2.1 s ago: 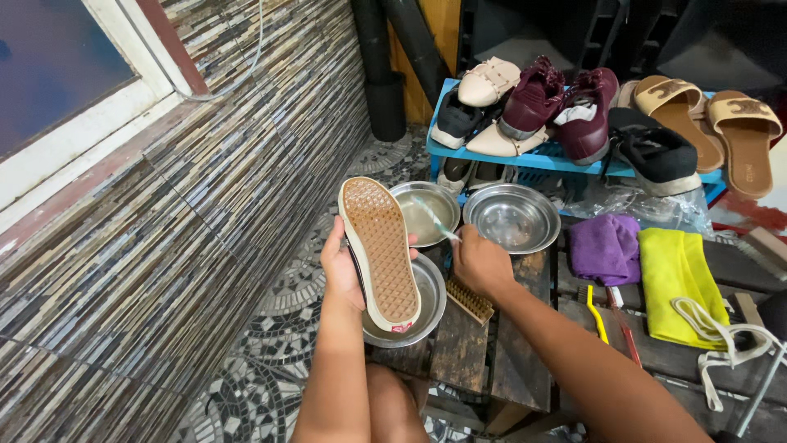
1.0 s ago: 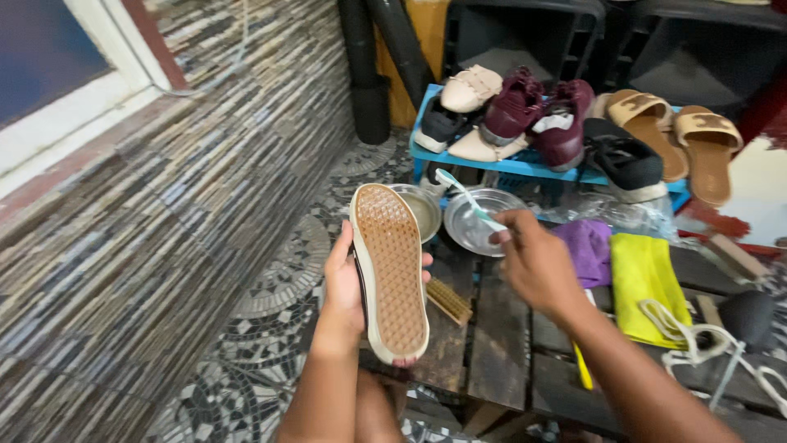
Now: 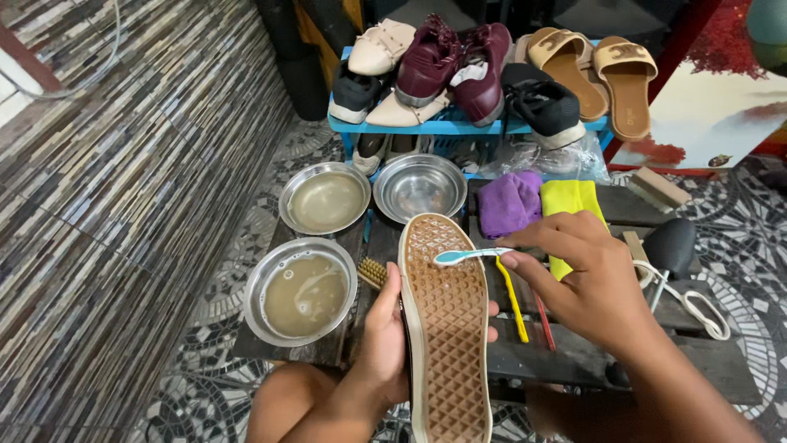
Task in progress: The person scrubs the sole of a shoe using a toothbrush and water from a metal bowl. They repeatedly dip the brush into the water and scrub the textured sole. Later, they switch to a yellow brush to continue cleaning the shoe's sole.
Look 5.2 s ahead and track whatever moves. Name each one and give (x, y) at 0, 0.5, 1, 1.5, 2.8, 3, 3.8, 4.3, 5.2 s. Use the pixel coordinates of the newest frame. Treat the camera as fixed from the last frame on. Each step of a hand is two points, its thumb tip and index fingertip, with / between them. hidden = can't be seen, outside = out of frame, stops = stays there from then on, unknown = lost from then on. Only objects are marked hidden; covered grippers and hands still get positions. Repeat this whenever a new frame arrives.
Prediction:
sneaker with brown waffle sole: (446, 332) (456, 338) (454, 340) (456, 340) (446, 340) (451, 344) (458, 351) (462, 353) (469, 359)
light blue and white toothbrush: (484, 252) (471, 270) (470, 272) (484, 262) (514, 257) (505, 290) (473, 279) (488, 255) (482, 269)
left hand: (389, 263)/(480, 283) (401, 269)/(487, 283) (399, 268)/(487, 287) (405, 269)/(492, 295) (400, 268)/(487, 299) (407, 279)/(487, 307) (417, 273)/(500, 314) (421, 276)/(503, 320) (432, 279)/(515, 337)
right hand: (510, 259)/(506, 244) (490, 266)/(485, 255) (484, 272)/(486, 263) (501, 261)/(502, 255) (531, 249)/(528, 246) (520, 281)/(515, 273) (494, 270)/(492, 273) (508, 248)/(507, 249) (495, 267)/(495, 266)

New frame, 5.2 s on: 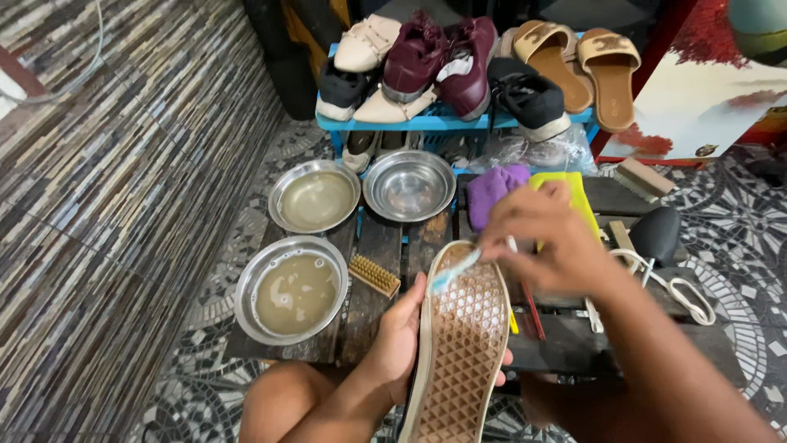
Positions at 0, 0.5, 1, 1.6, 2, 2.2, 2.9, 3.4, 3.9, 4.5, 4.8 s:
light blue and white toothbrush: (469, 261) (480, 242) (466, 263) (472, 254) (466, 284) (466, 276) (471, 287) (468, 301) (490, 251) (489, 257) (497, 261)
left hand: (421, 273)/(503, 327) (424, 275)/(510, 328) (431, 277)/(511, 321) (426, 275)/(510, 328) (419, 274)/(502, 324) (421, 275)/(503, 321) (429, 279)/(513, 334) (433, 279)/(511, 332) (416, 273)/(500, 324) (412, 272)/(496, 324) (407, 271)/(491, 317)
right hand: (481, 259)/(481, 257) (494, 236)/(493, 236) (480, 254)/(478, 256) (489, 249)/(488, 249) (482, 280)/(478, 279) (480, 272)/(481, 272) (483, 276)/(486, 278) (478, 293)/(480, 298) (508, 241)/(509, 246) (508, 248)/(507, 251) (515, 255)/(513, 255)

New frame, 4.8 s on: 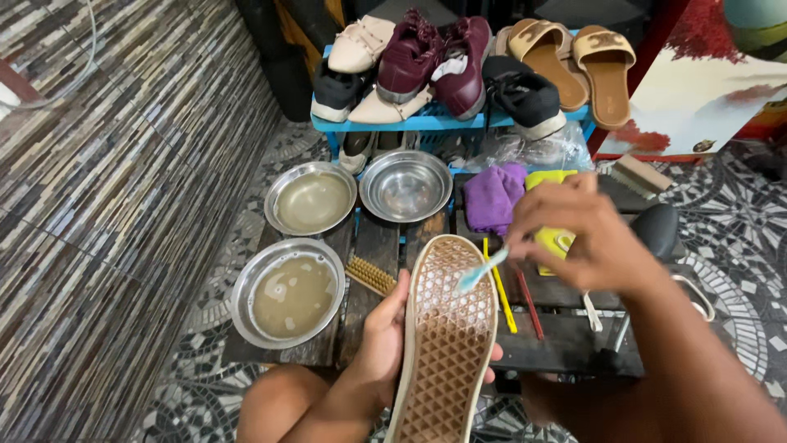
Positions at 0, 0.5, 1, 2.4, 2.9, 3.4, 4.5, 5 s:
light blue and white toothbrush: (493, 261) (504, 269) (498, 303) (483, 242) (471, 274) (470, 273) (507, 267) (502, 294)
left hand: (403, 272)/(489, 317) (397, 269)/(486, 311) (391, 268)/(478, 303) (400, 273)/(487, 305) (403, 274)/(487, 301) (402, 274)/(487, 302) (398, 274)/(488, 312) (395, 273)/(478, 310)
right hand: (512, 255)/(509, 255) (522, 262)/(518, 258) (511, 285)/(509, 290) (498, 242)/(504, 240) (488, 269)/(489, 267) (486, 270)/(485, 269) (521, 262)/(521, 259) (512, 287)/(512, 281)

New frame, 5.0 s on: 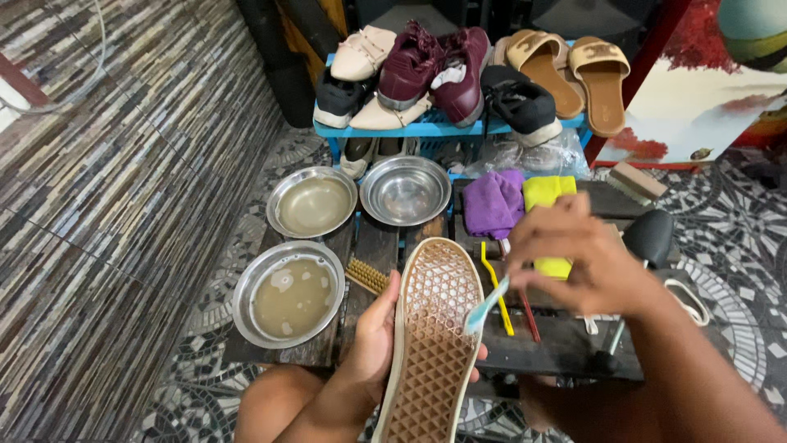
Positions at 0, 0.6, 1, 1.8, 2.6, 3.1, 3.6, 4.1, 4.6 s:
light blue and white toothbrush: (497, 294) (497, 314) (488, 263) (445, 293) (469, 266) (451, 285) (484, 256) (485, 270) (495, 287)
left hand: (394, 274)/(475, 311) (405, 274)/(487, 324) (392, 270)/(473, 304) (397, 272)/(477, 302) (390, 271)/(473, 301) (389, 271)/(469, 290) (384, 270)/(469, 299) (392, 271)/(476, 303) (395, 273)/(477, 305)
right hand: (506, 287)/(507, 282) (508, 293)/(507, 292) (504, 254)/(505, 251) (458, 287)/(458, 286) (486, 257)/(489, 256) (468, 275)/(469, 278) (500, 249)/(503, 250) (499, 269)/(498, 261) (509, 281)/(505, 276)

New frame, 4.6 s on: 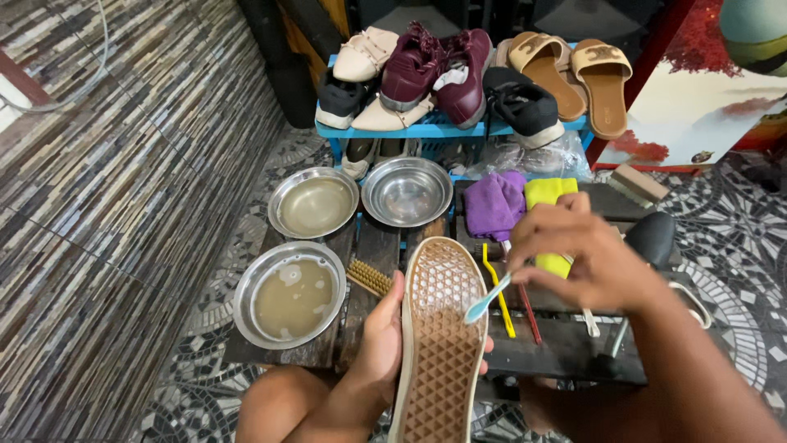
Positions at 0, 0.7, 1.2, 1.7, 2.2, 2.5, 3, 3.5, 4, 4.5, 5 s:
sneaker with brown waffle sole: (443, 347) (443, 348) (447, 347) (455, 352) (459, 360) (460, 361) (468, 361) (460, 354) (455, 354) (447, 348) (444, 349)
light blue and white toothbrush: (498, 288) (492, 260) (463, 272) (475, 258) (468, 273) (475, 269) (473, 286) (487, 245) (496, 255) (487, 292) (510, 264)
left hand: (397, 273)/(480, 306) (395, 272)/(480, 301) (400, 276)/(485, 309) (410, 275)/(494, 319) (424, 284)/(505, 333) (427, 283)/(509, 337) (433, 287)/(513, 348) (419, 279)/(504, 335) (408, 282)/(498, 337) (397, 278)/(487, 313) (397, 277)/(486, 314)
right hand: (513, 282)/(509, 277) (509, 249)/(512, 254) (477, 268)/(479, 267) (488, 254)/(490, 253) (479, 268)/(481, 264) (489, 259)/(488, 261) (483, 275)/(486, 278) (498, 244)/(501, 242) (512, 252)/(509, 249) (503, 280)/(503, 283) (528, 255)/(528, 258)

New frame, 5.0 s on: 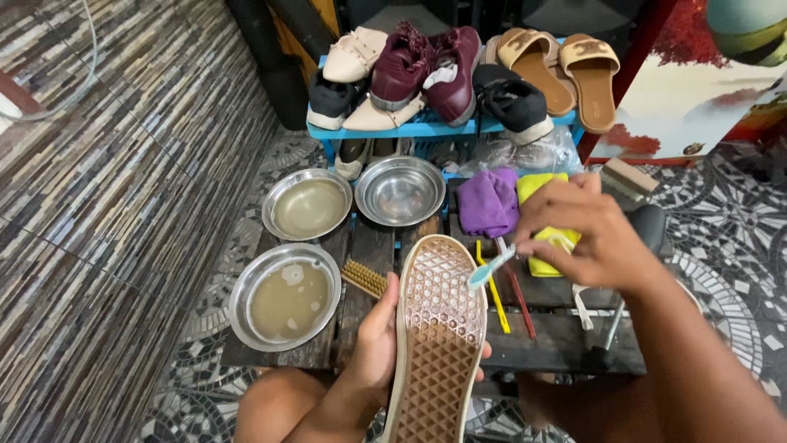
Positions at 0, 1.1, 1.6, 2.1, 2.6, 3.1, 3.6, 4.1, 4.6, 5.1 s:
sneaker with brown waffle sole: (438, 346) (454, 353) (451, 350) (444, 348) (443, 349) (442, 349) (438, 346) (445, 349) (451, 347) (445, 345)
light blue and white toothbrush: (500, 260) (473, 240) (468, 255) (489, 242) (493, 265) (495, 302) (492, 273) (487, 251) (462, 251) (476, 236)
left hand: (390, 276)/(479, 310) (405, 281)/(493, 328) (403, 282)/(490, 326) (395, 277)/(483, 317) (394, 278)/(482, 313) (394, 277)/(480, 307) (388, 278)/(475, 312) (391, 281)/(479, 308) (398, 282)/(488, 316) (392, 280)/(483, 314)
right hand: (518, 250)/(518, 253) (490, 237)/(494, 236) (483, 251)/(485, 250) (502, 240)/(507, 240) (509, 263)/(504, 255) (508, 286)/(508, 291) (511, 265)/(510, 265) (501, 245)/(504, 245) (479, 247)/(479, 247) (495, 233)/(495, 236)

